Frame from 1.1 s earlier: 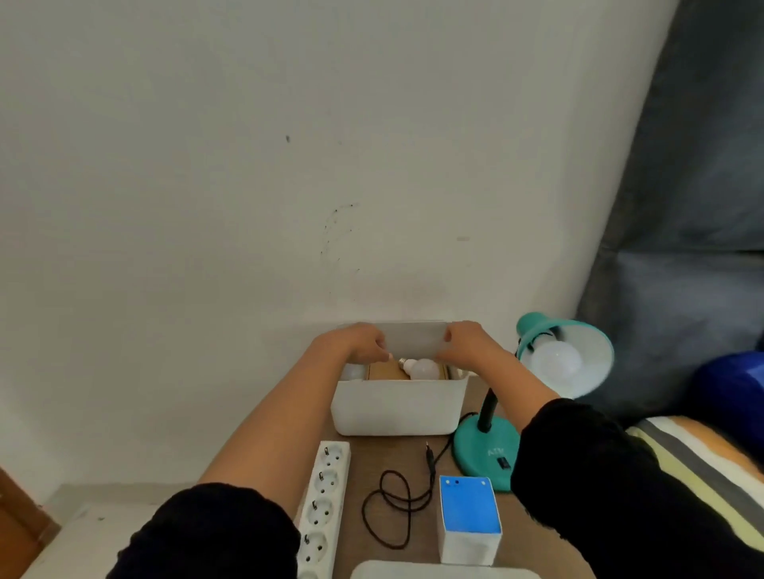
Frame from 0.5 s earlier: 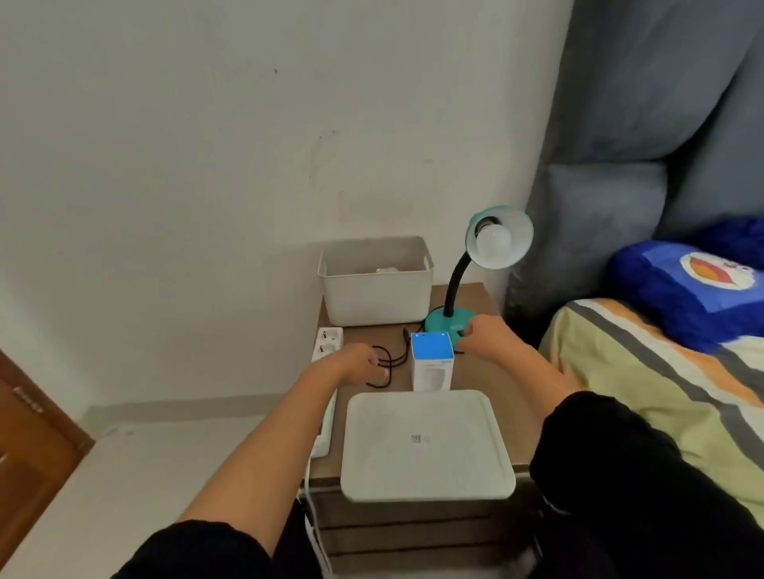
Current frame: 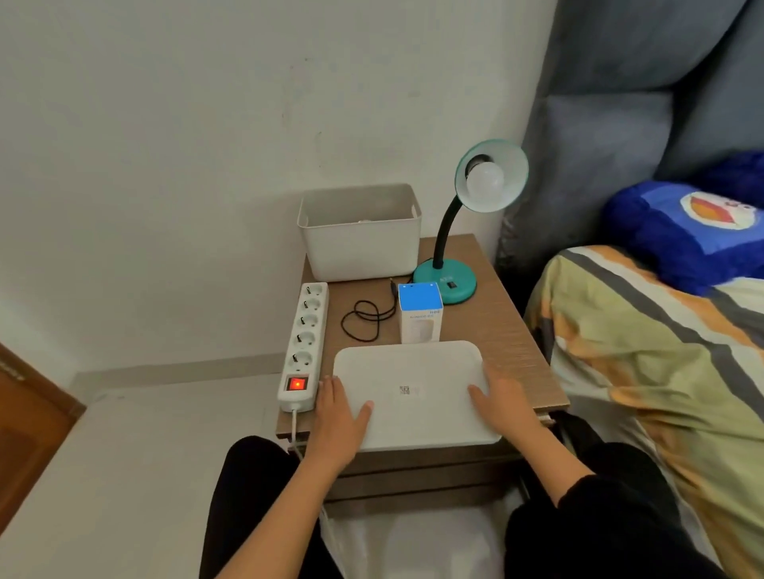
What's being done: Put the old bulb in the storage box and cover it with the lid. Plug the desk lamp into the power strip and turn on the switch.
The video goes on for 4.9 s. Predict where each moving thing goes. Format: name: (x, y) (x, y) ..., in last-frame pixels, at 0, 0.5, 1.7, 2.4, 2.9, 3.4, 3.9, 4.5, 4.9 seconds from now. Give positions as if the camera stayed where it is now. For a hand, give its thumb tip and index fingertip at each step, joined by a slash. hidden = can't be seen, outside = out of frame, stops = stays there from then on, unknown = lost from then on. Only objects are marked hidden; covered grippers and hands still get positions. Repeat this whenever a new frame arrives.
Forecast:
white plastic lid: (413, 393) (418, 395) (369, 241) (367, 226) (365, 216) (363, 221) (358, 208) stops
left hand: (367, 397)/(329, 371) (369, 402)/(335, 374) (309, 215)/(297, 201) (310, 201)/(307, 195) (305, 197)/(295, 186) (307, 201)/(296, 195) (307, 218)/(303, 218) (315, 298)/(306, 291) (323, 304)/(298, 288)
right hand: (470, 384)/(484, 361) (474, 392)/(494, 368) (406, 204)/(421, 189) (405, 191)/(413, 192) (406, 184)/(414, 183) (401, 194)/(404, 198) (398, 207)/(405, 204) (367, 278)/(382, 263) (382, 298)/(384, 282)

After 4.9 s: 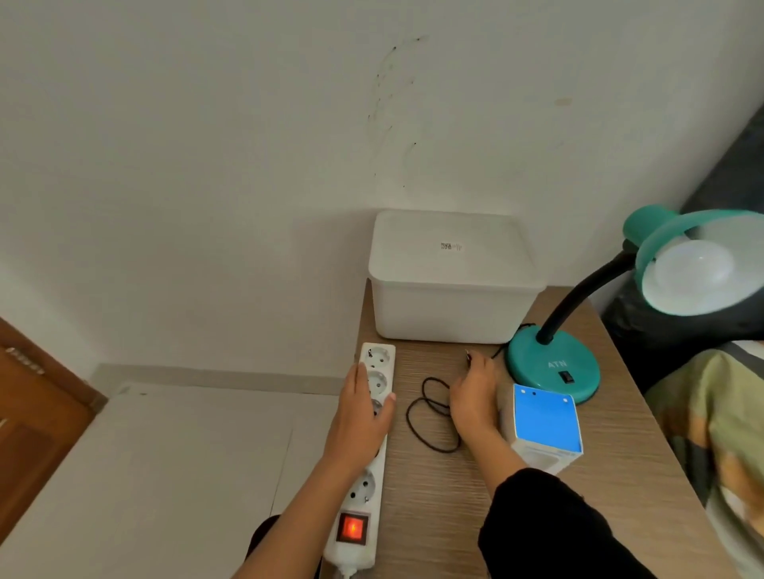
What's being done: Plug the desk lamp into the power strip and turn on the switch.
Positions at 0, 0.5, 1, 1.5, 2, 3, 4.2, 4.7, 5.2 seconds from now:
black lamp plug with cord: (470, 362) (425, 343) (382, 354) (379, 356) (381, 354) (381, 361) stops
left hand: (393, 389)/(359, 355) (392, 413)/(358, 373) (389, 415)/(354, 374) (391, 417)/(359, 378) (392, 417)/(360, 378) (391, 420)/(363, 384) (649, 420)/(598, 372) (593, 394)/(524, 354) (592, 395)/(523, 356)
right hand: (468, 379)/(470, 354) (425, 350)/(421, 330) (387, 353)/(377, 351) (387, 355)/(374, 356) (371, 352)/(373, 346) (393, 373)/(392, 371) (699, 427)/(701, 398) (586, 371)/(595, 348) (572, 370)/(581, 344)

